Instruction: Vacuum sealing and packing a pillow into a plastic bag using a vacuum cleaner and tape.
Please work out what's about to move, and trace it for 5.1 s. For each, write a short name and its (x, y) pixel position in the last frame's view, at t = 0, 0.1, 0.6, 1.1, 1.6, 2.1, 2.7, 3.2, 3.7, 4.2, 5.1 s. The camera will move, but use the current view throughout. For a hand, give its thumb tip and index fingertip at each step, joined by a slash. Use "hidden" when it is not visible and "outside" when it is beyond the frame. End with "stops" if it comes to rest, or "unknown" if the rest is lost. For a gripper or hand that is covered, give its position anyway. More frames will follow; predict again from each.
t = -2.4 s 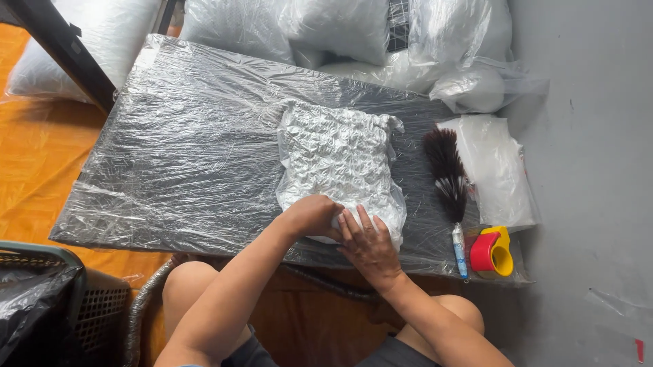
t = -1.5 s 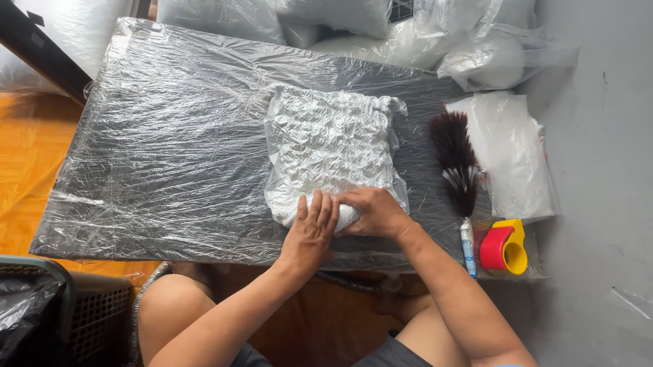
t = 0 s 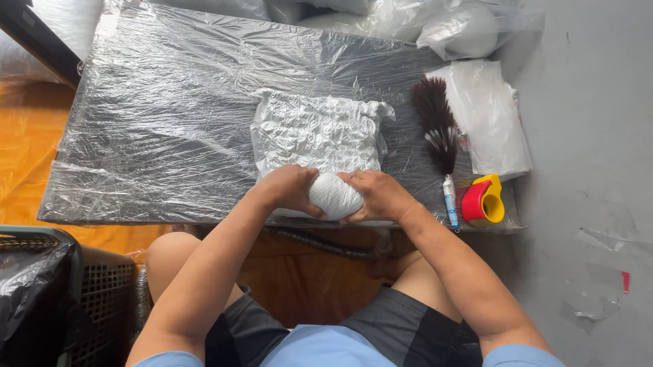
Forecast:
white pillow in clear plastic bag: (322, 153) (322, 152) (323, 150) (322, 139) (322, 127) (325, 118) (332, 115) (331, 108) (329, 104) (329, 103) (327, 115)
left hand: (321, 220)/(309, 186) (323, 218)/(308, 184) (328, 214)/(333, 163) (327, 194)/(325, 158) (340, 159)/(332, 126) (338, 101)/(323, 114) (330, 80)/(323, 75) (334, 65)/(315, 80) (336, 60)/(316, 70) (334, 59)/(319, 72) (327, 69)/(323, 79)
right hand: (342, 223)/(339, 174) (343, 221)/(337, 173) (341, 206)/(330, 168) (332, 209)/(338, 144) (340, 165)/(343, 127) (346, 105)/(345, 114) (342, 78)/(347, 76) (332, 58)/(344, 75) (326, 65)/(345, 77) (324, 65)/(346, 79) (338, 84)/(342, 83)

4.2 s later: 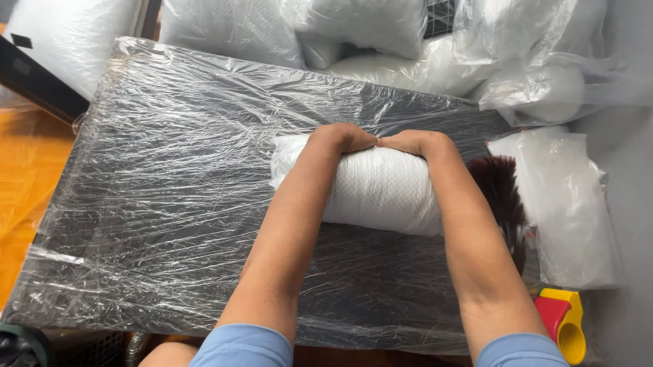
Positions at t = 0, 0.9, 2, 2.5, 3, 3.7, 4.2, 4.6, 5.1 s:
white pillow in clear plastic bag: (367, 183) (362, 191) (367, 201) (366, 197) (365, 189) (365, 190) (366, 205) (368, 250) (371, 284)
left hand: (381, 142)/(359, 145) (368, 140)/(362, 148) (366, 163)/(353, 168) (372, 157)/(347, 156) (367, 137)/(346, 126) (364, 142)/(349, 145) (363, 160)/(353, 164) (364, 231)/(348, 232) (351, 335)/(364, 264)
right hand: (366, 137)/(389, 147) (380, 156)/(383, 151) (381, 165)/(381, 172) (368, 162)/(373, 169) (373, 143)/(377, 139) (369, 155)/(375, 160) (386, 166)/(394, 179) (370, 303)/(388, 228) (365, 325)/(386, 293)

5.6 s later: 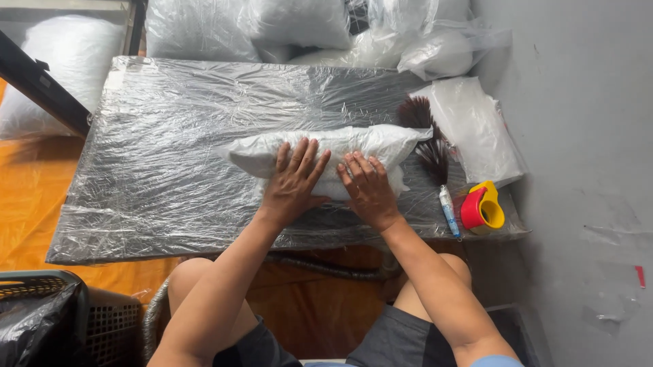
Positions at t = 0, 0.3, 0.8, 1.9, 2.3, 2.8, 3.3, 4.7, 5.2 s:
red and yellow tape dispenser: (482, 207) (482, 207) (482, 207) (482, 207) (482, 207) (482, 207) (497, 168) (337, 151) (331, 154)
left hand: (325, 200)/(329, 150) (330, 211)/(333, 160) (328, 202)/(336, 159) (333, 200)/(340, 163) (332, 202)/(340, 166) (327, 204)/(338, 169) (326, 182)/(335, 166) (331, 203)/(333, 165) (332, 205)/(324, 157)
right hand: (341, 190)/(340, 165) (343, 191)/(340, 170) (335, 192)/(339, 166) (345, 188)/(340, 166) (422, 171)/(443, 151) (465, 215)/(483, 217) (526, 165)/(507, 173) (347, 125)/(347, 134) (341, 139)/(339, 148)

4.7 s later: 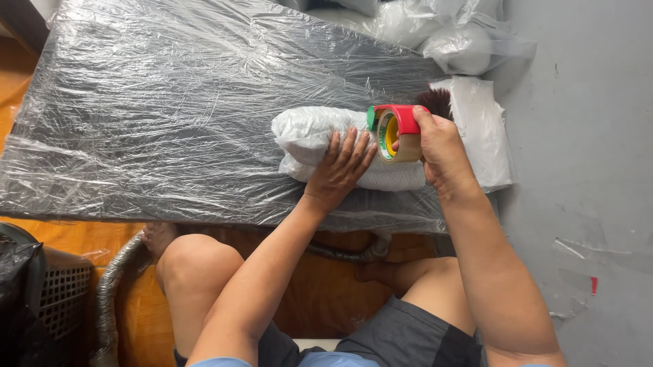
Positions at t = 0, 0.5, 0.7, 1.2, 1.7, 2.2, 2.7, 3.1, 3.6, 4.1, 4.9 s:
white pillow in clear plastic bag: (357, 147) (360, 143) (360, 144) (360, 139) (371, 149) (371, 154) (369, 154) (366, 153) (369, 154) (368, 153) (369, 140)
red and yellow tape dispenser: (396, 133) (396, 136) (396, 136) (389, 205) (383, 237) (380, 238) (380, 240) (485, 214) (479, 201) (494, 197) (494, 197)
left hand: (352, 183)/(376, 146) (353, 185)/(365, 135) (355, 185)/(365, 134) (358, 174)/(363, 129) (359, 163)/(372, 143) (369, 205)/(373, 149) (368, 202)/(374, 150) (367, 198)/(373, 146) (364, 196)/(375, 146) (362, 195)/(373, 146) (365, 187)/(372, 121)
right hand: (415, 106)/(406, 115) (408, 121)/(398, 130) (405, 129)/(395, 136) (403, 216)/(389, 219) (393, 247)/(379, 249) (389, 245)/(375, 248) (387, 231)/(375, 242) (485, 220)/(484, 222) (465, 213)/(480, 210) (372, 145)/(375, 124) (372, 194)/(385, 132)

